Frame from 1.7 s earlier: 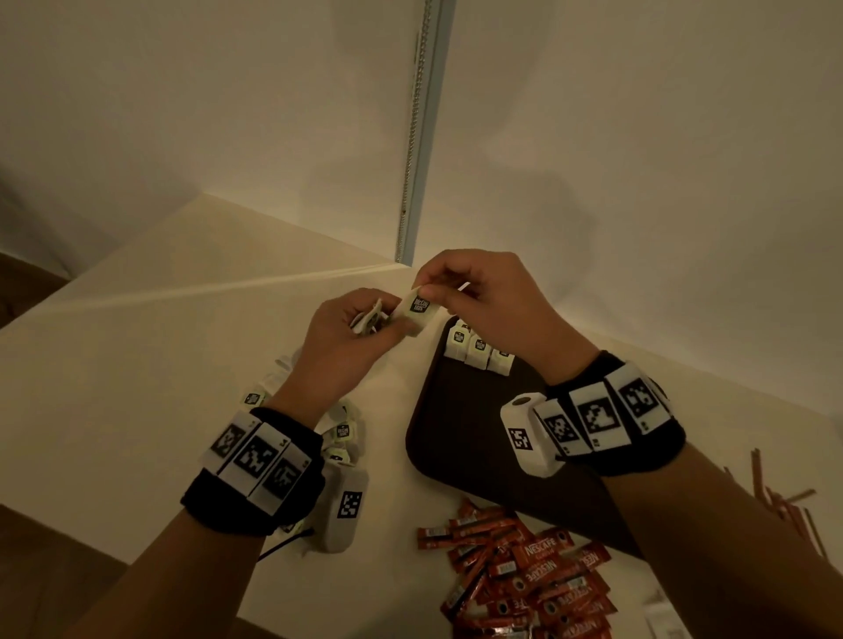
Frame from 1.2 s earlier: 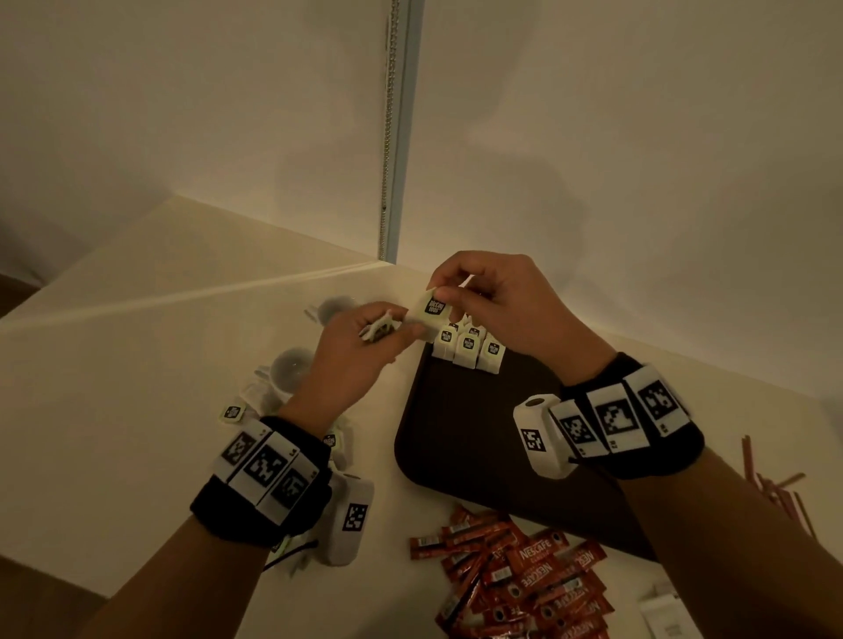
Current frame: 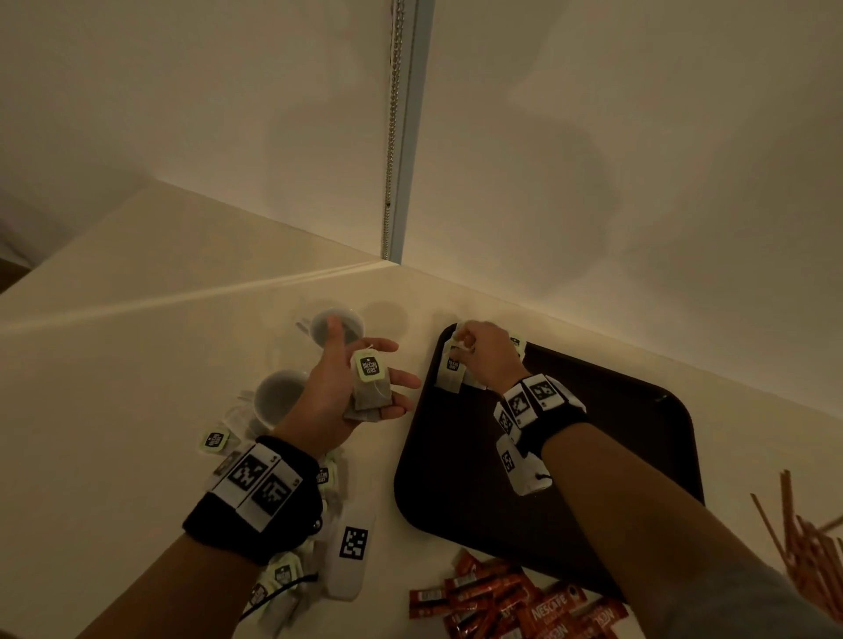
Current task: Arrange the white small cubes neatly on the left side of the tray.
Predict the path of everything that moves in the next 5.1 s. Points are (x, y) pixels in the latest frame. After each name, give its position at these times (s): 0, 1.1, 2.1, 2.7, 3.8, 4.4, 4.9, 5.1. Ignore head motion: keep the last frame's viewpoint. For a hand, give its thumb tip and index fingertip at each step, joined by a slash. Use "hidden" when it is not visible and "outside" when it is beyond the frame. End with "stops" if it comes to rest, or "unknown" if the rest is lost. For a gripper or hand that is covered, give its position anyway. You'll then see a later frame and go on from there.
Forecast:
white tea bag packet: (371, 379) (416, 346) (477, 392) (476, 381) stops
white tea bag packet: hidden (384, 360) (387, 373) (392, 374) (430, 342) (506, 410) (502, 391) (500, 389)
left hand: (334, 314)/(400, 352) (439, 359)/(441, 344) (394, 351)/(397, 347) (381, 350)/(401, 351) (452, 353)/(456, 341) (335, 519)/(339, 504) (209, 580)/(227, 571) (205, 584)/(220, 573)
right hand: (449, 349)/(455, 344) (413, 322)/(404, 319) (486, 376)/(486, 373) (480, 353)/(483, 349) (429, 327)/(426, 322) (514, 398)/(511, 394) (511, 378)/(511, 373) (508, 368)/(514, 362)

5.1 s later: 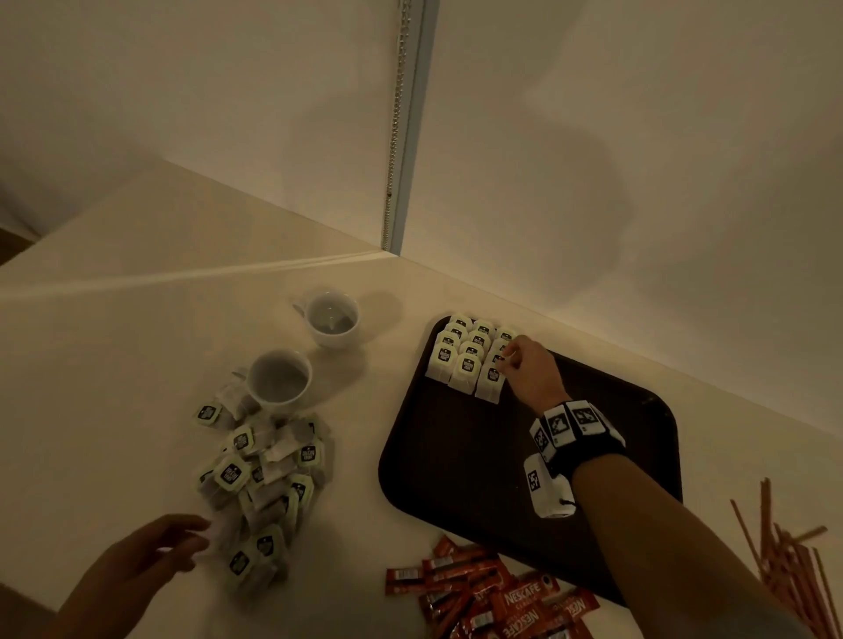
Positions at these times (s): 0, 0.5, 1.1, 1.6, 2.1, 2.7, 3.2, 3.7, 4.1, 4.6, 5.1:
white tea bag packet: hidden hidden hidden (340, 444) (346, 455) (328, 437) (359, 425) (392, 404) (403, 390) (450, 378) (436, 378)
white tea bag packet: hidden hidden (322, 437) (319, 409) (326, 417) (314, 388) (333, 374) (333, 379) (365, 393) (346, 394) (335, 369)
white tea bag packet: hidden hidden hidden hidden (280, 442) (281, 401) (313, 407) (346, 413) (350, 390) hidden hidden
left hand: (190, 545)/(205, 537) (233, 501)/(232, 473) (279, 473)/(278, 449) (288, 466)/(278, 457) (261, 463)/(259, 469) (282, 416)/(286, 399) (339, 373)/(367, 364) (363, 379)/(373, 363) (415, 403)/(414, 388) (360, 339)/(375, 372) (315, 314)/(361, 359)
right hand: (498, 361)/(505, 356) (298, 452)/(335, 429) (311, 467)/(329, 461) (332, 434)/(332, 425) (340, 440)/(337, 431) (326, 420)/(321, 408) (360, 402)/(368, 387) (398, 378)/(385, 353) (412, 358)/(406, 354) (452, 361)/(451, 356) (447, 367)/(446, 364)

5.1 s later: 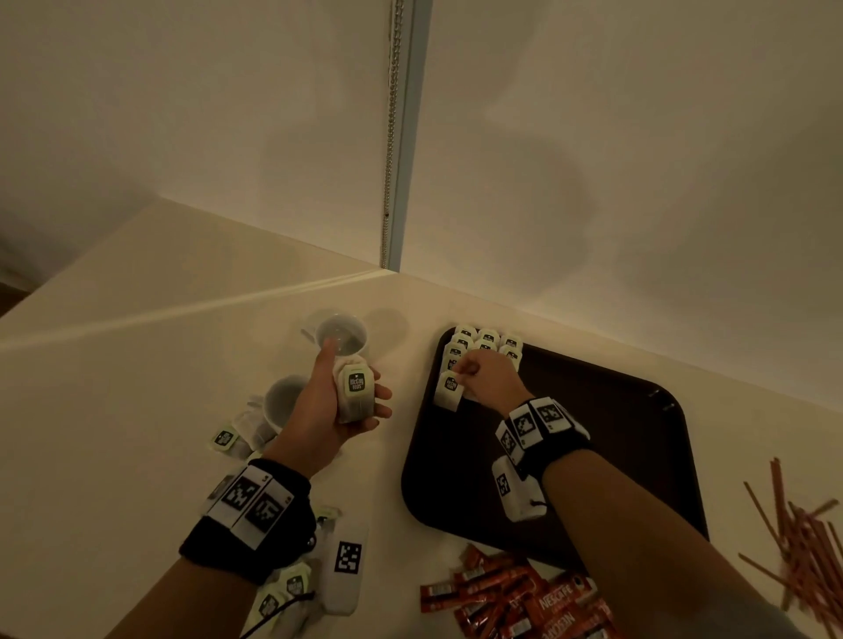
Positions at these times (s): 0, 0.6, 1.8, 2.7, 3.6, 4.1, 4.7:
white tea bag packet: (354, 391) (373, 380) (385, 375) (437, 323) (474, 395) stops
white tea bag packet: hidden hidden hidden (379, 339) (382, 362) (410, 359) (437, 347)
left hand: (329, 338)/(379, 378) (341, 333)/(405, 374) (360, 317)/(410, 334) (423, 337)/(425, 341) (382, 369)/(390, 356) (402, 346)/(415, 338) (437, 345)/(437, 331)
right hand: (458, 378)/(457, 375) (421, 347)/(424, 343) (392, 360)/(400, 352) (435, 300)/(440, 294) (483, 383)/(482, 378) (420, 342)/(405, 322) (431, 327)/(431, 318)

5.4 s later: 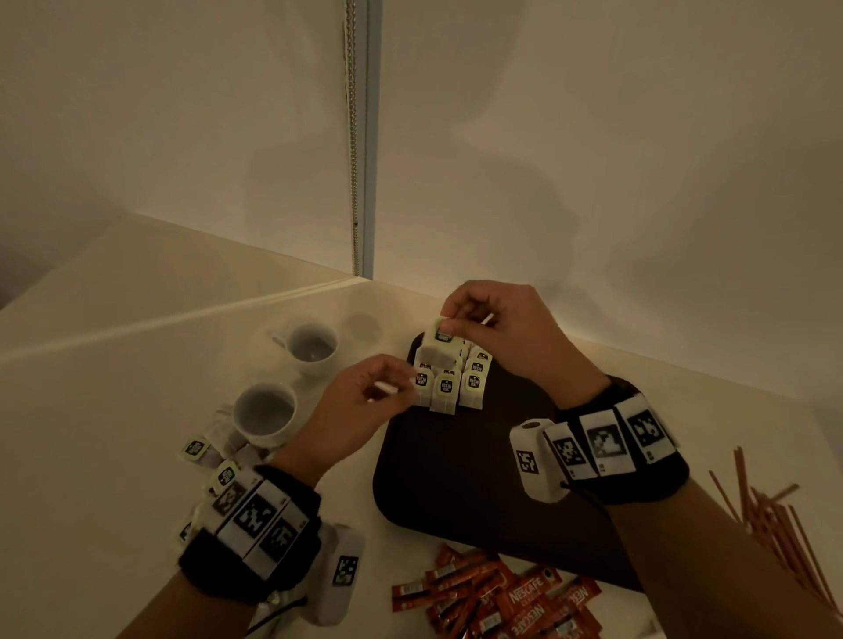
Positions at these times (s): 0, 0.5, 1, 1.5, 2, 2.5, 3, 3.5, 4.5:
white tea bag packet: (441, 345) (475, 411) (468, 399) stops
white tea bag packet: hidden hidden hidden hidden (280, 542) (308, 526) (328, 478) (339, 447) (430, 361)
white tea bag packet: hidden hidden hidden hidden hidden (327, 499) (350, 440) (315, 439) (375, 352)
white tea bag packet: hidden hidden hidden hidden hidden (283, 584) (301, 515) (320, 469) (365, 358)
left hand: (412, 392)/(416, 381) (237, 553)/(252, 545) (189, 600)/(204, 602) (193, 575)/(200, 563) (265, 585)/(256, 552) (298, 604)/(294, 540) (303, 508)/(298, 502) (309, 367)/(375, 390) (419, 343)/(425, 332)
right hand: (439, 326)/(443, 319) (482, 401)/(480, 393) (474, 387)/(473, 380) (301, 506)/(303, 472) (286, 550)/(302, 507) (305, 531)/(318, 493) (332, 465)/(342, 430) (342, 429)/(337, 395) (429, 333)/(422, 331)

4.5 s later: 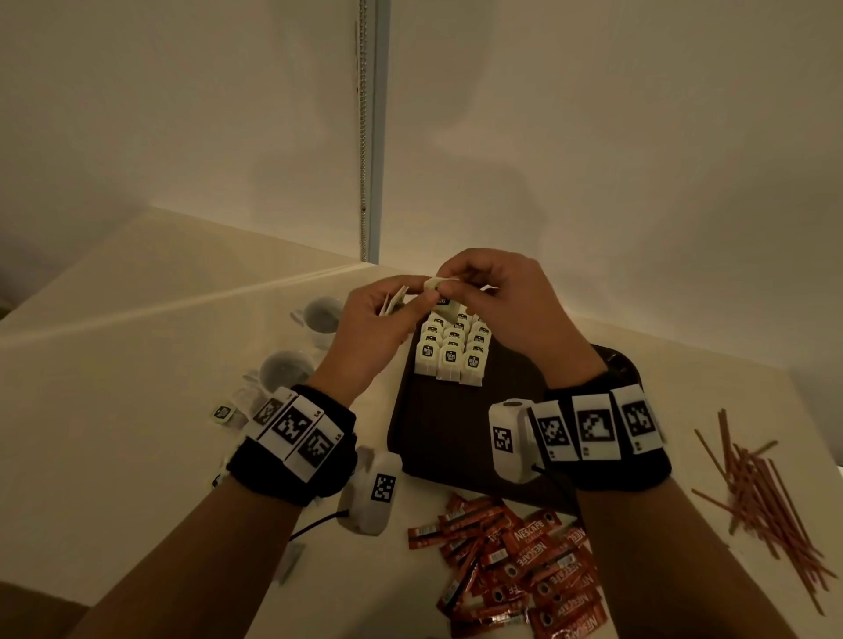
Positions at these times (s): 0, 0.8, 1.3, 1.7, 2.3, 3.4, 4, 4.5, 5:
white tea bag packet: (444, 300) (463, 347) (424, 374) (424, 369) (422, 357) (422, 357) (422, 357) (422, 360) (424, 364)
white tea bag packet: (395, 300) (362, 370) (347, 357) (361, 350) (391, 326) (448, 388) (448, 370) stops
white tea bag packet: (386, 306) (353, 379) (337, 382) (335, 374) (361, 334) (370, 355) (369, 353) (361, 354) (356, 355)
left hand: (433, 292)/(438, 283) (366, 360)/(368, 353) (349, 349)/(363, 345) (362, 344)/(367, 339) (396, 329)/(398, 323) (374, 339)/(379, 341) (380, 347)/(382, 344) (376, 350)/(376, 345) (371, 350)/(370, 344)
right hand: (441, 282)/(435, 281) (461, 332)/(455, 323) (431, 362)/(430, 357) (427, 353)/(433, 351) (389, 302)/(388, 303) (455, 375)/(454, 373) (458, 361)/(458, 358) (419, 387)/(418, 344) (418, 378)/(435, 340)

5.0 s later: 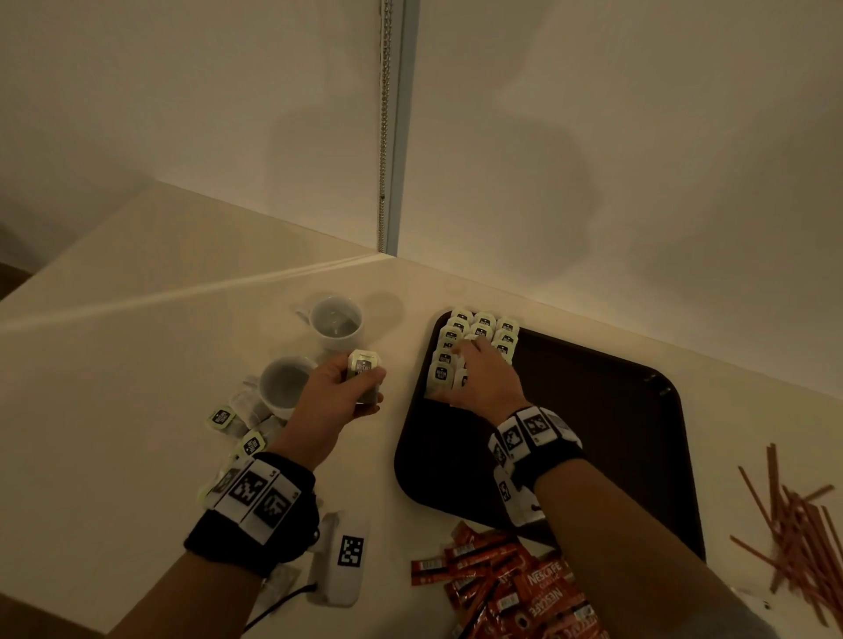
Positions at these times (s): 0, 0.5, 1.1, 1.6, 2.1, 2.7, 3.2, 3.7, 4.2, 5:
white tea bag packet: (364, 375) (375, 378) (412, 357) (439, 343) (507, 418) (489, 398) (486, 405) (482, 413) (482, 413) hidden
white tea bag packet: hidden hidden hidden hidden hidden (273, 486) (273, 486) (279, 482) (305, 477) (370, 386)
white tea bag packet: hidden hidden hidden hidden (260, 581) (260, 581) (260, 581) (267, 584) (231, 541) (321, 452)
left hand: (382, 368)/(381, 361) (376, 360)/(389, 360) (428, 370)/(433, 349) (450, 346)/(461, 339) (298, 505)/(308, 497) (184, 612)/(195, 602) (214, 578)/(200, 568) (258, 563)/(234, 552) (231, 525)/(218, 553) (338, 418)/(353, 410)
right hand: (433, 393)/(453, 349) (460, 409)/(471, 364) (413, 342)/(413, 339) (444, 319)/(440, 313) (519, 403)/(514, 399) (499, 383)/(500, 380) (411, 389)/(412, 385) (270, 503)/(302, 466) (302, 502)/(312, 471) (367, 394)/(362, 392)

